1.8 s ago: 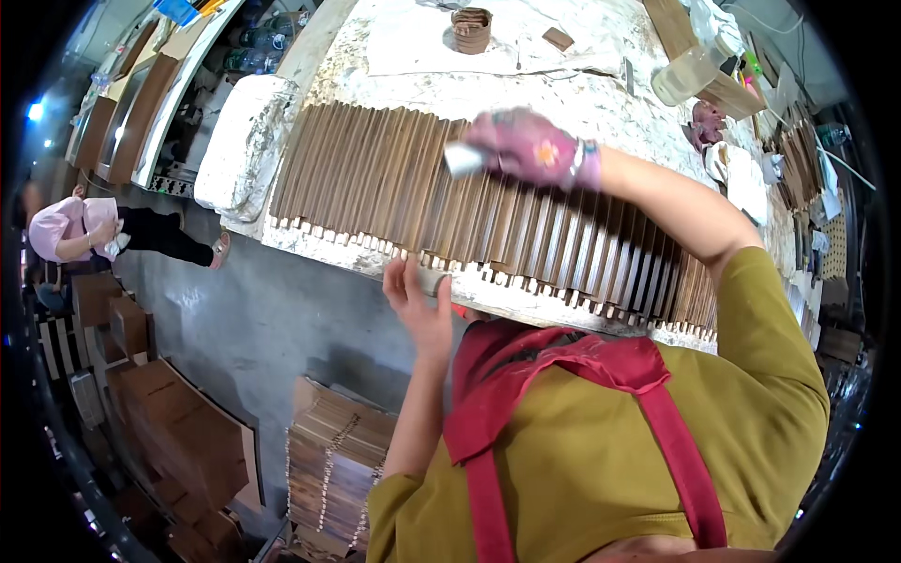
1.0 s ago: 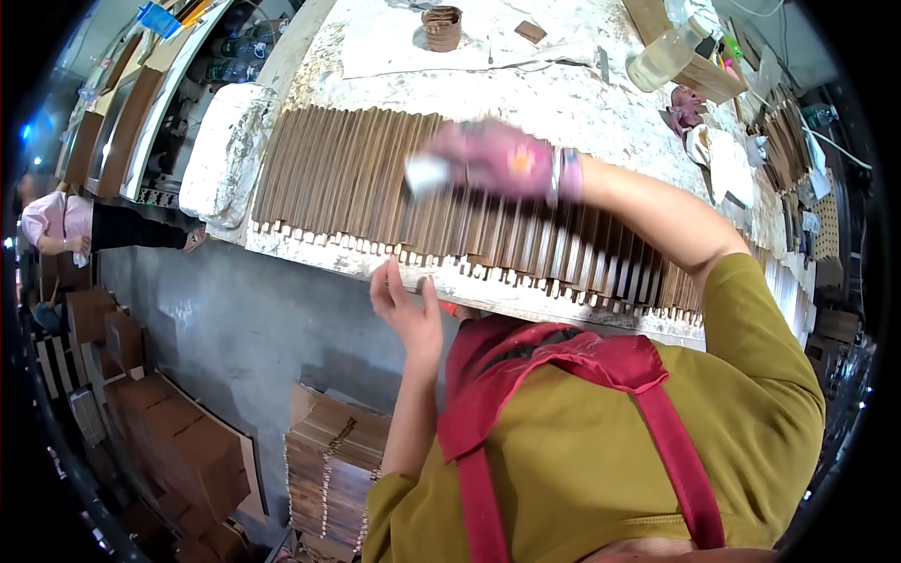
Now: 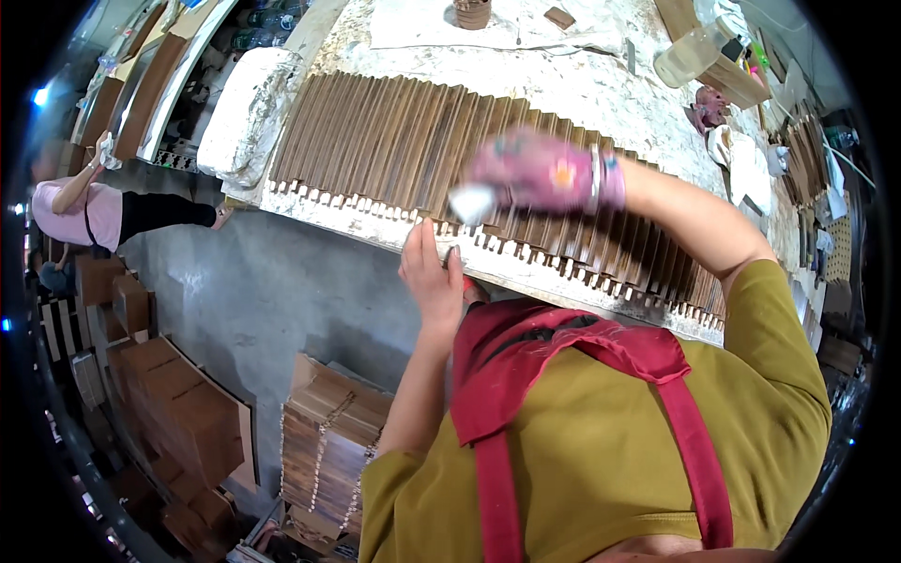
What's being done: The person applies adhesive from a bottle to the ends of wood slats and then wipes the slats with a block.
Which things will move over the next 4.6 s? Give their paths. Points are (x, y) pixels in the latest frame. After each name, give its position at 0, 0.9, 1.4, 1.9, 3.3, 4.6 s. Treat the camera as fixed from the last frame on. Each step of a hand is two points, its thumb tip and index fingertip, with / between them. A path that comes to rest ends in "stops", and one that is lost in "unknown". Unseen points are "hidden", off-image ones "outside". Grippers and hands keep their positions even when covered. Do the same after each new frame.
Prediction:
white sanding block: (474, 201) (511, 101) (495, 222) (529, 100) (543, 123) (542, 178)
left hand: (455, 251)/(425, 221) (470, 264)/(447, 232) (483, 267)/(456, 235) (501, 271)/(480, 237) (504, 258)/(483, 234) (514, 268)/(499, 244)
right hand: (498, 193)/(475, 179) (523, 118)/(513, 102) (514, 203)/(497, 187) (545, 118)/(531, 98) (557, 139)/(544, 116) (559, 193)/(542, 173)

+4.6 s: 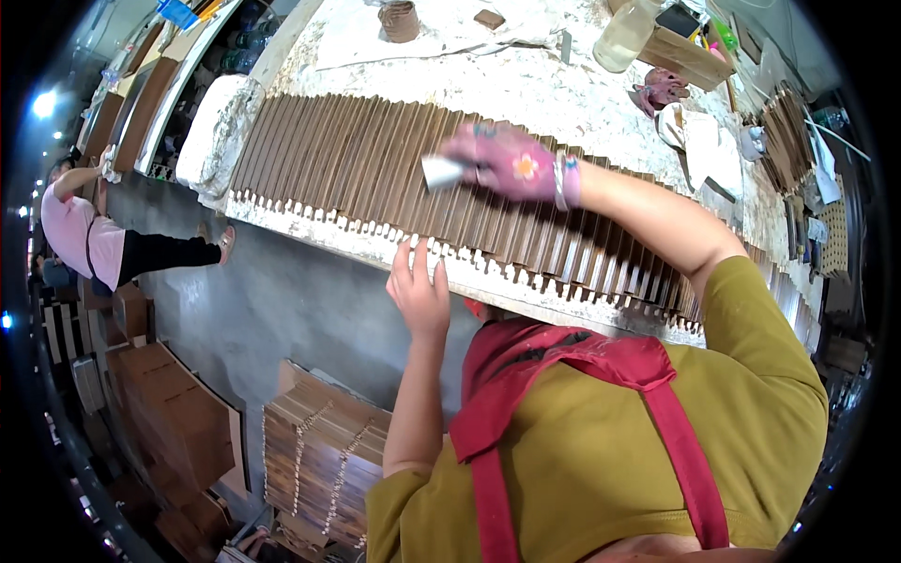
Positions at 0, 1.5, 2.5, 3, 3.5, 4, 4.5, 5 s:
white sanding block: (445, 172) (482, 122) (506, 191) (465, 255) (508, 225) (521, 145) (513, 260) (546, 141)
left hand: (440, 264)/(421, 242) (461, 267)/(430, 243) (465, 264)/(428, 242) (459, 260)/(427, 241) (501, 273)/(471, 255) (499, 271)/(473, 253) (492, 276)/(469, 258) (508, 278)/(484, 263)
right hand: (464, 185)/(445, 167) (498, 134)/(475, 117) (526, 187)/(496, 176) (492, 240)/(462, 231) (529, 214)/(503, 200) (538, 155)/(520, 131) (533, 243)/(509, 228) (557, 156)/(543, 137)

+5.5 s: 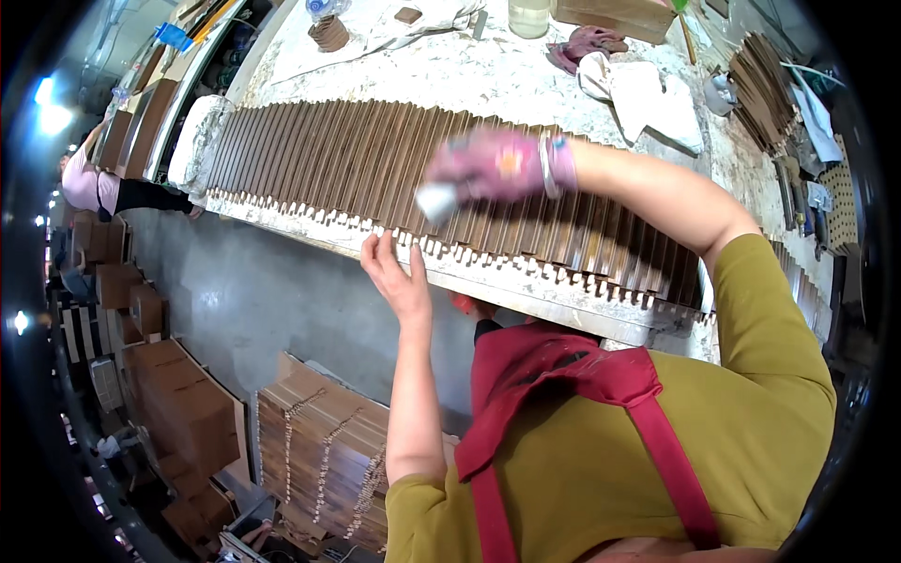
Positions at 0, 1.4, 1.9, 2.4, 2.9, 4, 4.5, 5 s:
white sanding block: (438, 200) (433, 213) (477, 125) (441, 210) (429, 210) (483, 155) (494, 156) (520, 166)
left hand: (416, 247)/(388, 233) (437, 252)/(410, 234) (464, 262)/(436, 241) (461, 260)/(433, 244) (464, 259)/(436, 241) (475, 263)/(455, 225) (237, 162)/(237, 166) (235, 109)/(244, 101)
right hand: (454, 183)/(431, 174) (453, 202)/(425, 185) (492, 131)/(477, 116) (459, 206)/(432, 196) (444, 203)/(415, 186) (493, 167)/(482, 136) (504, 169)/(493, 140) (517, 176)/(518, 149)

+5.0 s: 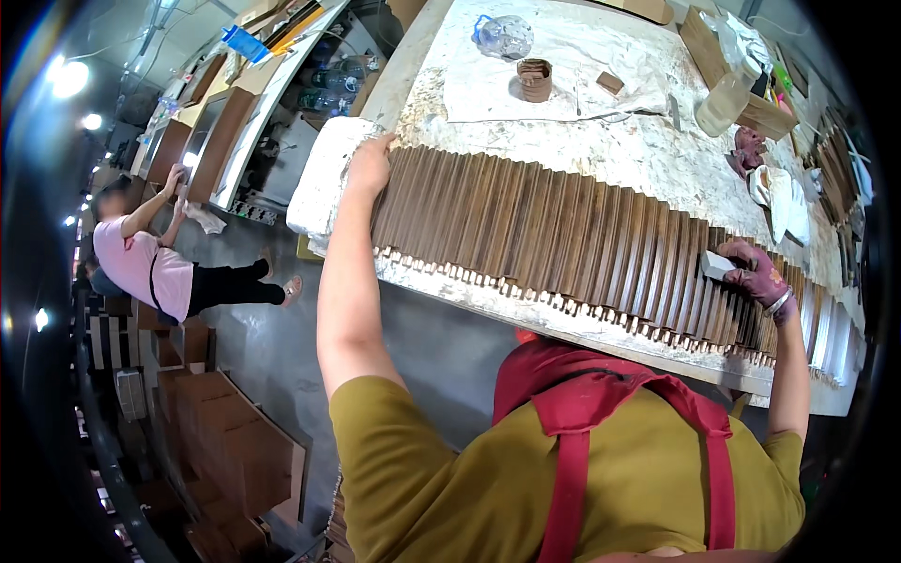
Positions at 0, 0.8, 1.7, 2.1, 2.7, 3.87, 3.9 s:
small bunch of brown wood slats: (381, 197) (380, 202) (401, 160) (645, 310) (736, 390) (742, 380) (742, 381)
left hand: (384, 148)/(393, 140) (386, 154)/(393, 142) (404, 188)/(384, 159) (650, 299)/(646, 303) (751, 402)/(773, 383) (763, 386)/(780, 378) (762, 386)/(778, 377)
right hand: (728, 281)/(724, 255) (728, 278)/(723, 257) (732, 284)/(744, 246) (712, 317)/(719, 271) (766, 414)/(770, 395) (827, 352)/(829, 338) (831, 344)/(831, 331)

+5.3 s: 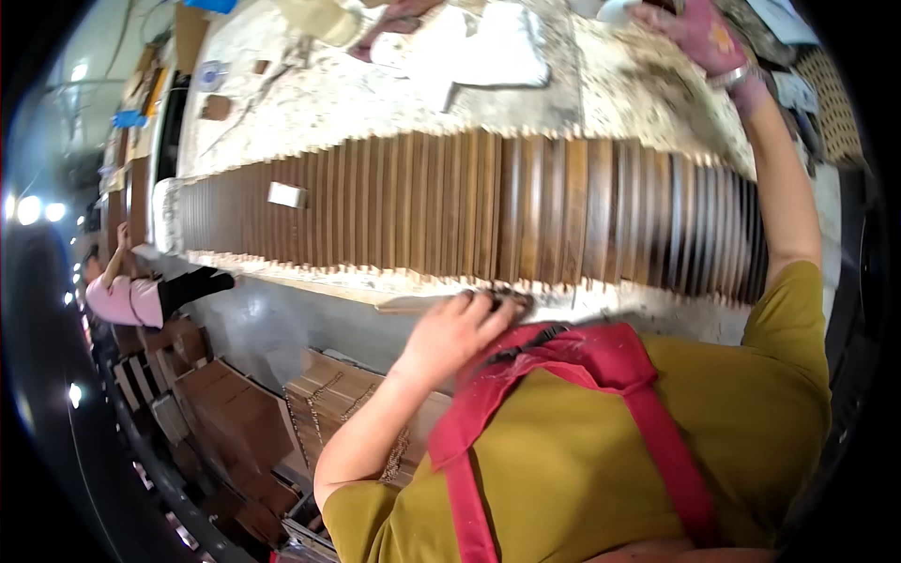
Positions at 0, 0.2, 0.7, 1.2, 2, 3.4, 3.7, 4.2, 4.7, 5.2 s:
small white adhesive bottle: (626, 10) (652, 164) (606, 227) (561, 282) (533, 289) (528, 290) (525, 291) (527, 288) (527, 287) hidden
left hand: (480, 325)/(508, 298) (473, 315)/(502, 288) (471, 301)/(493, 285) (467, 300)/(487, 284) stops
right hand: (638, 14)/outside (646, 171)/(645, 141) (587, 248)/(592, 214) (554, 301)/(549, 267) (536, 302)/(536, 277) (538, 295)/(546, 286) (537, 292)/(542, 285) (540, 292)/(542, 285) (541, 291)/(539, 280) (542, 286)/(541, 277)

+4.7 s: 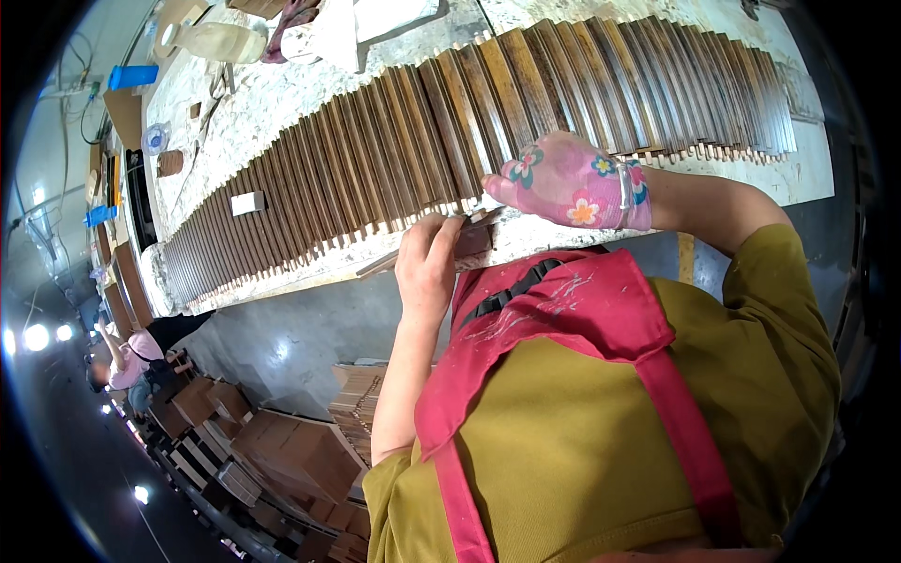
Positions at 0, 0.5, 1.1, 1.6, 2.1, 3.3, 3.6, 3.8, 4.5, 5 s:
small white adhesive bottle: (494, 201) hidden hidden hidden (542, 139) outside outside hidden hidden hidden
left hand: (453, 237)/(454, 219) (449, 238)/(455, 219) (449, 236)/(444, 216) (449, 238)/(454, 220) (446, 245)/(464, 215) (455, 265)/(472, 230) (458, 269)/(477, 235) (456, 259)/(474, 225) (451, 249)/(471, 211) (425, 248)/(421, 221)
right hand: (507, 198)/(502, 189) (511, 197)/(508, 190) (525, 188)/(491, 180) (514, 191)/(488, 181) (541, 154)/(517, 129) outside outside outside (546, 138)/(524, 121) (530, 209)/(502, 176)

